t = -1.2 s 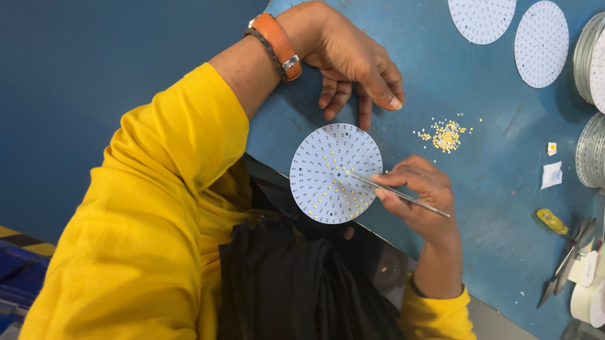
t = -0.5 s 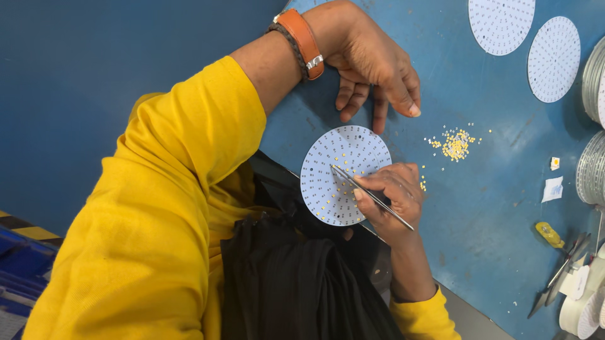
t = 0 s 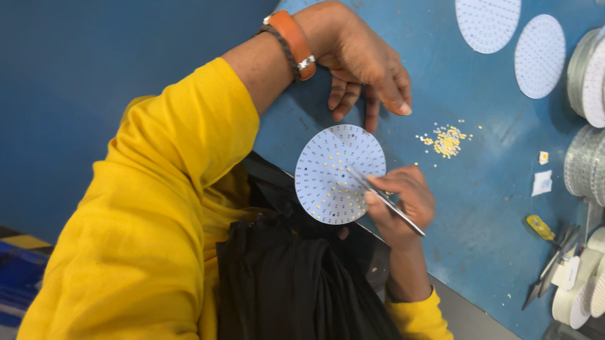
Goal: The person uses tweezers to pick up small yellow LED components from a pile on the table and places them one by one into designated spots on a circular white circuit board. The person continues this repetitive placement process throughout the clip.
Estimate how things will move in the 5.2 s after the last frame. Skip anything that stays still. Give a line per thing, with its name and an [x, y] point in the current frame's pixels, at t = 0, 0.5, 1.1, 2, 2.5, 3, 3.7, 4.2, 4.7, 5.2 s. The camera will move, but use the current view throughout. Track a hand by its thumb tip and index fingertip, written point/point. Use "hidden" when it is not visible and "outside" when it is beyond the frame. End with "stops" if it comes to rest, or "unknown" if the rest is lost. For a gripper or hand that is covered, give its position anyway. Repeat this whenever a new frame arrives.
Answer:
metal tweezers: [386, 201] [407, 243] [409, 216] [374, 248] [384, 248] [402, 226] [362, 228] [353, 227] [426, 222] [465, 211]
round white circuit board with yellow LEDs: [340, 175] [340, 175] [340, 175] [340, 175] [340, 175] [340, 175] [340, 175] [340, 175] [360, 169] [384, 166]
left hand: [401, 116]/[396, 107] [386, 116]/[385, 101] [384, 117]/[386, 103] [390, 101]/[386, 88] [384, 104]/[382, 88] [372, 93]/[376, 81] [329, 107]/[340, 82] [328, 110]/[337, 81] [295, 151]/[284, 94] [258, 181]/[239, 121]
right hand: [368, 193]/[378, 181] [399, 229]/[405, 222] [393, 201]/[401, 192] [361, 232]/[367, 227] [373, 230]/[380, 224] [391, 213]/[398, 206] [353, 211]/[358, 210] [345, 212]/[352, 211] [429, 213]/[416, 213] [471, 201]/[453, 197]

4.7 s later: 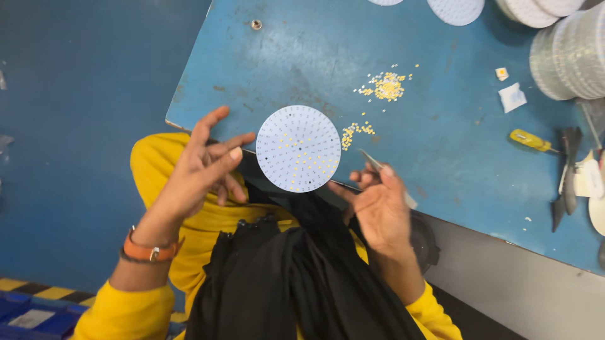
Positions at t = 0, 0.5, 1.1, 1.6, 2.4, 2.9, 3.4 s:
metal tweezers: [389, 178] [414, 156] [435, 197] [415, 131] [427, 204] [397, 201] [366, 195]
round white circuit board with yellow LEDs: [299, 148] [311, 139] [296, 142] stops
small bunch of yellow LED chips: hidden hidden hidden [397, 111] [364, 154] stops
left hand: [236, 151]/[224, 109] [208, 183]/[184, 142] outside outside/[329, 18] [339, 48]/[338, 61] [341, 68]/[336, 75] [344, 75]/[336, 74]
right hand: [390, 170]/[376, 173] [415, 145]/[398, 147] [433, 189]/[417, 192] [413, 131]/[400, 133] [422, 195]/[417, 187] [380, 189]/[381, 184] [348, 185]/[356, 176]

